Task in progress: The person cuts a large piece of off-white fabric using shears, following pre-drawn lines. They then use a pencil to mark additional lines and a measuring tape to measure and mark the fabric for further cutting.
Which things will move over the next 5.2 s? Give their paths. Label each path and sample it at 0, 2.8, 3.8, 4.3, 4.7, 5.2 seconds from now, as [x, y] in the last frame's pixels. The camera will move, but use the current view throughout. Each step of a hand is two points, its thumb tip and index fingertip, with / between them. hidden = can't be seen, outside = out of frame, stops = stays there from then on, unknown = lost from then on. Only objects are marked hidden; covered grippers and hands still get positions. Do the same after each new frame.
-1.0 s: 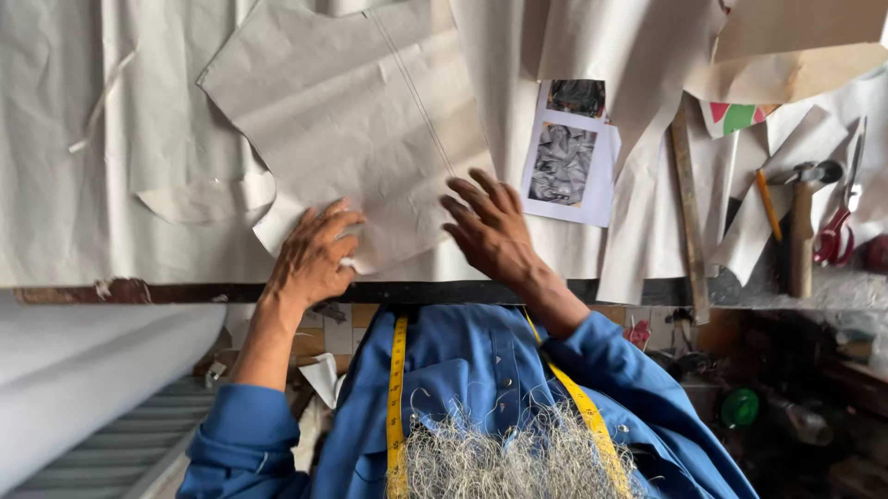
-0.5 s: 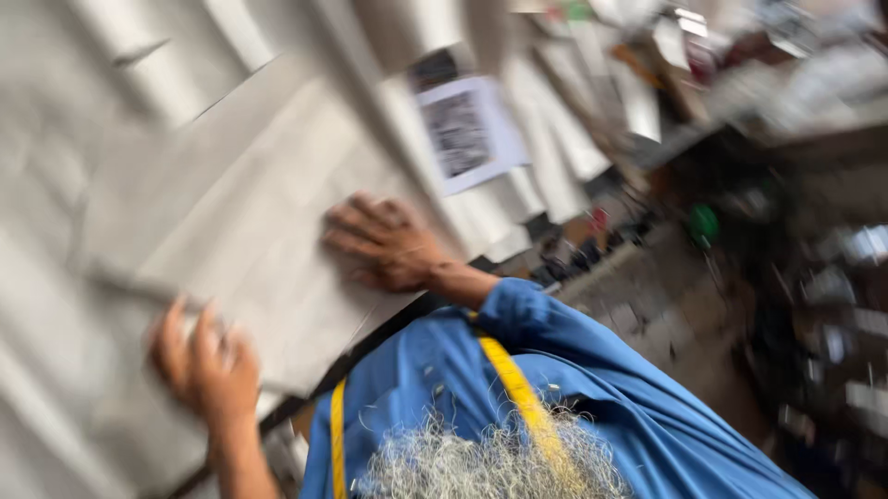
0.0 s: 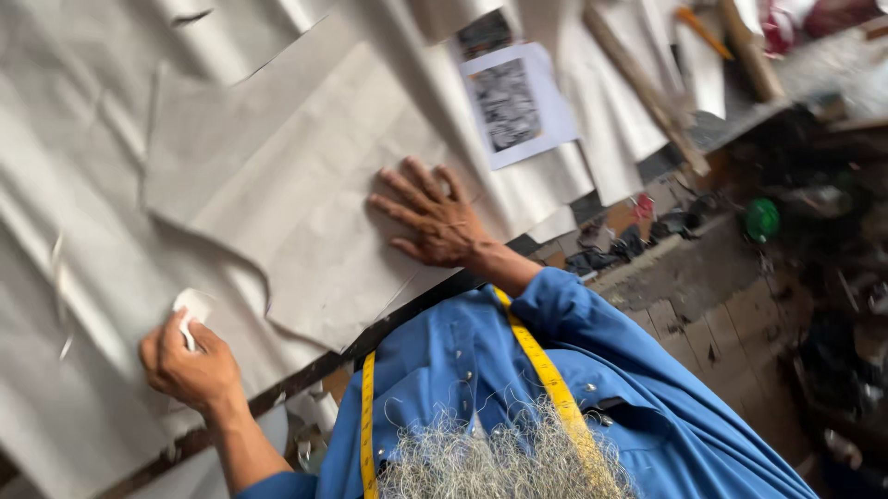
large off-white pattern piece: [298, 187] [308, 203] [311, 214] stops
curved off-white scrap: [190, 310] hidden outside stops
yellow and white measuring tape: [547, 374] [547, 374] [394, 493] [431, 316] [419, 297] [419, 314]
left hand: [191, 329]/[188, 319] [151, 165]/[130, 155] [394, 436]/[389, 441] [392, 333]/[389, 324] [356, 346]/[355, 343] [348, 384]/[331, 371]
right hand: [394, 244]/[374, 197] [474, 255]/[461, 228] [427, 307]/[415, 304] [465, 258]/[460, 258] [487, 209]/[485, 208] [665, 375]/[598, 362]

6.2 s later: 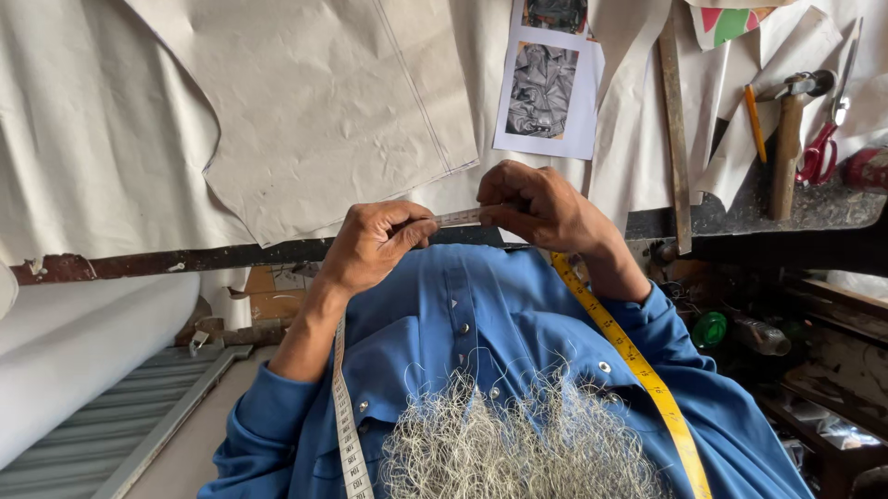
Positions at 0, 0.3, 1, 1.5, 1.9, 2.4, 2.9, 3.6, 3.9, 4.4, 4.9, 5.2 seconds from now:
yellow and white measuring tape: [461, 218] [410, 200] [344, 121] [343, 119] [347, 121] [344, 120] [349, 115] [344, 111] [346, 117] [379, 114] [358, 117] [338, 117]
left hand: [429, 224]/[432, 223] [286, 210]/[291, 214] [216, 176]/[177, 174] [251, 199]/[226, 174] [276, 211]/[219, 180] [276, 207]/[226, 175] [276, 201]/[226, 172] [235, 187]/[211, 168] [214, 168]/[205, 176] [315, 196]/[254, 164] [302, 187]/[248, 158] [297, 185]/[244, 154]
right hand: [489, 216]/[488, 202] [513, 196]/[502, 189] [447, 68]/[448, 58] [440, 70]/[446, 59] [439, 77]/[445, 66] [443, 65]/[447, 56] [446, 64]/[452, 53] [449, 47]/[455, 57] [446, 56]/[457, 68] [457, 61]/[466, 71] [466, 50]/[471, 63] [442, 52]/[454, 60]

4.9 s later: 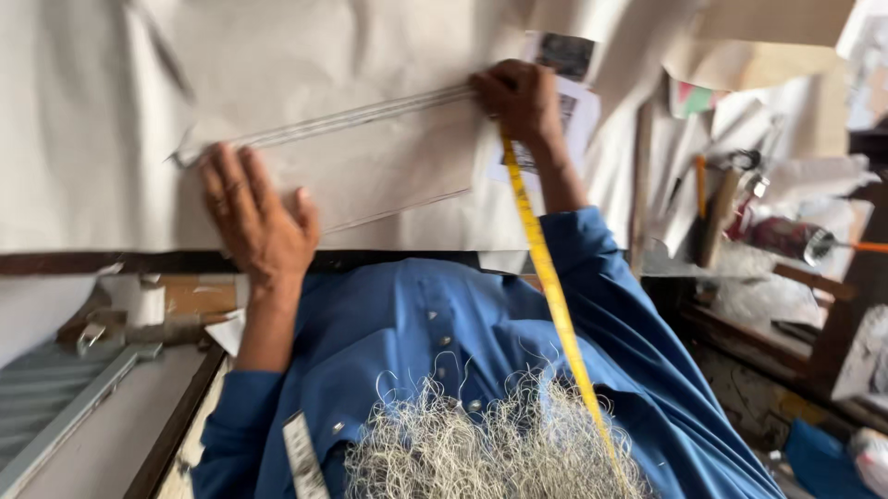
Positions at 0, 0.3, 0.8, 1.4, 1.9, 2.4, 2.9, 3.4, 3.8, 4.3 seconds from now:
yellow and white measuring tape: [361, 116] [348, 111] [351, 112] [392, 129] [391, 117] [367, 117] [291, 134] [234, 161] [229, 158] [221, 157]
left hand: [302, 183]/[247, 143] [295, 179]/[241, 138] [292, 181]/[239, 141] [333, 194]/[299, 169] [332, 178]/[307, 145] [304, 190]/[285, 151] [302, 213]/[296, 185] [266, 198]/[253, 188] [253, 192]/[236, 170] [249, 192]/[229, 166]
right hand: [487, 73]/[488, 85] [468, 71]/[475, 80] [466, 78]/[477, 82] [479, 101]/[493, 99] [468, 90]/[483, 91] [463, 87]/[472, 85] [313, 114]/[331, 116] [245, 143]/[269, 146] stops

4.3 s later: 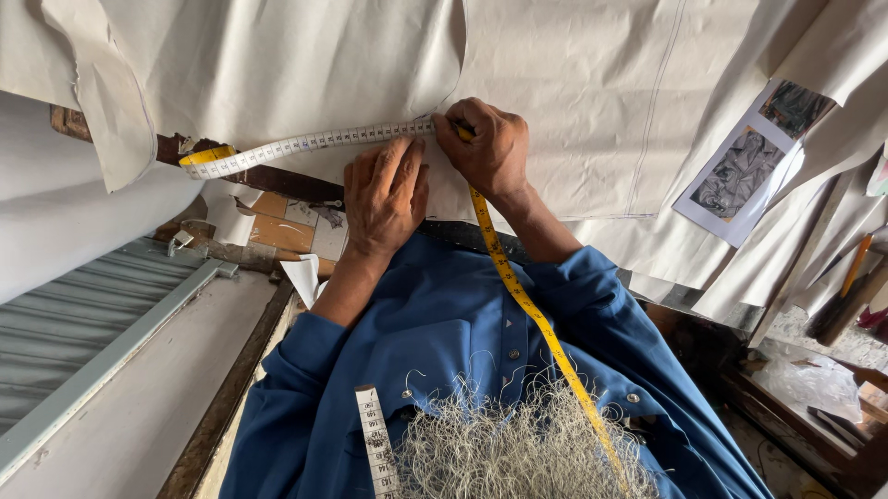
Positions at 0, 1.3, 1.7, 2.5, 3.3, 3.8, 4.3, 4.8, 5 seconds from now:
yellow and white measuring tape: [409, 129] [551, 111] [563, 107] [565, 111] [593, 104] [549, 93] [484, 98] [466, 95] [465, 97]
orange pencil: [856, 263] [856, 263] [856, 263] [856, 263] [856, 263] [879, 256] [594, 96] [566, 94] [566, 92]
left hand: [422, 169]/[417, 141] [427, 156]/[425, 127] [429, 153]/[423, 125] [492, 159]/[485, 134] [578, 164]/[551, 111] [559, 152]/[541, 96] [537, 155]/[530, 106] stops
right hand: [434, 116]/[453, 124] [626, 106]/[628, 96] [625, 132]/[622, 105] [598, 145]/[604, 99] [750, 191]/[759, 170] [868, 284]/[874, 274] [583, 102]/[582, 87] [547, 96]/[549, 81] [547, 95]/[550, 81]

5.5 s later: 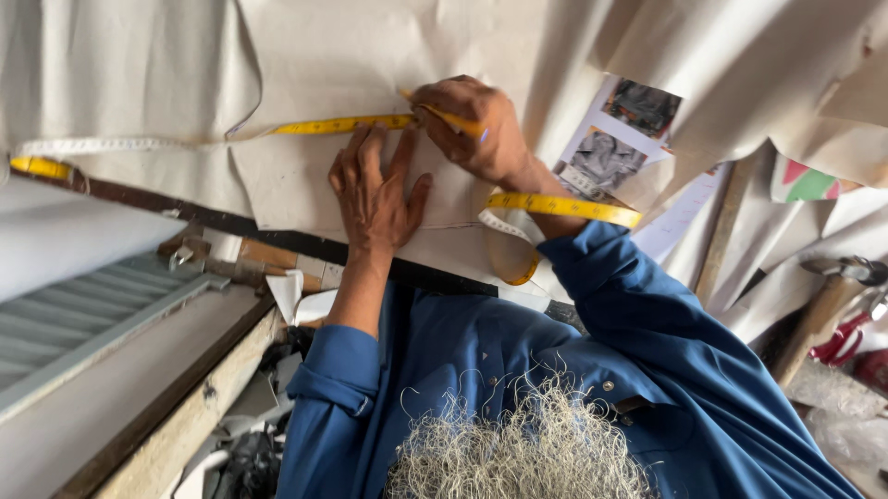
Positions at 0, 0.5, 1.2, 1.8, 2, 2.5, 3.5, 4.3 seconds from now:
yellow and white measuring tape: [354, 123] [418, 193] [444, 302] [397, 229] [389, 222] [392, 223] [425, 224] [421, 224]
orange pencil: [444, 115] [493, 225] [490, 298] [507, 228] [520, 225] [518, 227] [553, 229] [542, 230]
left hand: [426, 176]/[409, 128] [383, 178]/[380, 156] [444, 311]/[427, 303] [299, 226]/[288, 232] [292, 223]/[280, 232] [334, 271]/[323, 243] [351, 267]/[333, 228] [350, 269]/[329, 227]
right hand: [420, 112]/[419, 96] [492, 228]/[489, 217] [467, 310]/[462, 282] [475, 228]/[482, 219] [486, 221]/[493, 217] [482, 222]/[492, 220] [521, 221]/[529, 217] [518, 218]/[530, 220]

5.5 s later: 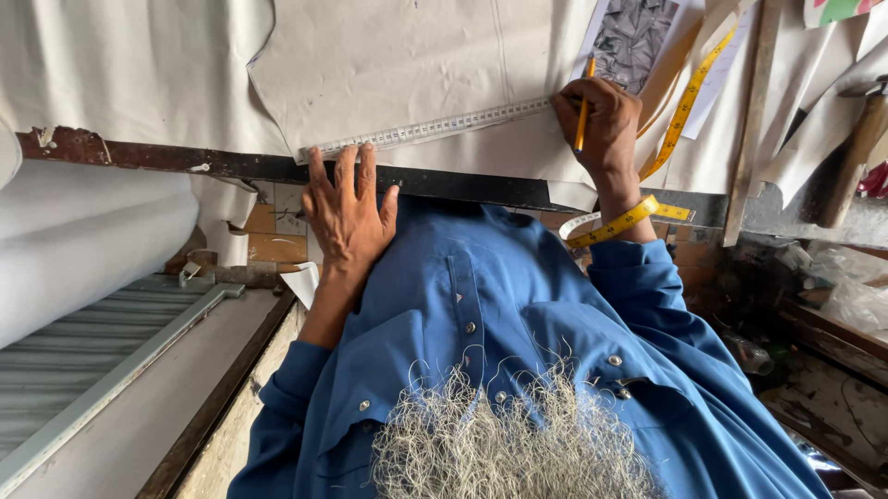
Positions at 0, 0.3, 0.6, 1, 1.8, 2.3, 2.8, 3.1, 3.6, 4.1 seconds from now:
yellow and white measuring tape: [458, 123] [410, 128] [299, 164] [303, 158] [298, 156] [405, 132] [424, 135] [429, 141] [439, 144] [425, 136]
orange pencil: [584, 103] [491, 127] [347, 149] [344, 146] [335, 149] [554, 106] [579, 104] [585, 111] [577, 125] [539, 135]
left hand: [392, 188]/[366, 147] [319, 187]/[295, 162] [281, 185]/[265, 172] [299, 171]/[276, 154] [297, 166]/[287, 164] [299, 172]/[287, 169] [293, 178]/[284, 176] stops
right hand: [556, 95]/[567, 95] [462, 118]/[469, 117] [320, 148]/[331, 143] [316, 147]/[332, 143] [307, 149]/[323, 143] [510, 104]/[511, 102] [538, 103]/[542, 107] [544, 102]/[543, 113] [537, 136]/[548, 127] [530, 128]/[515, 121]

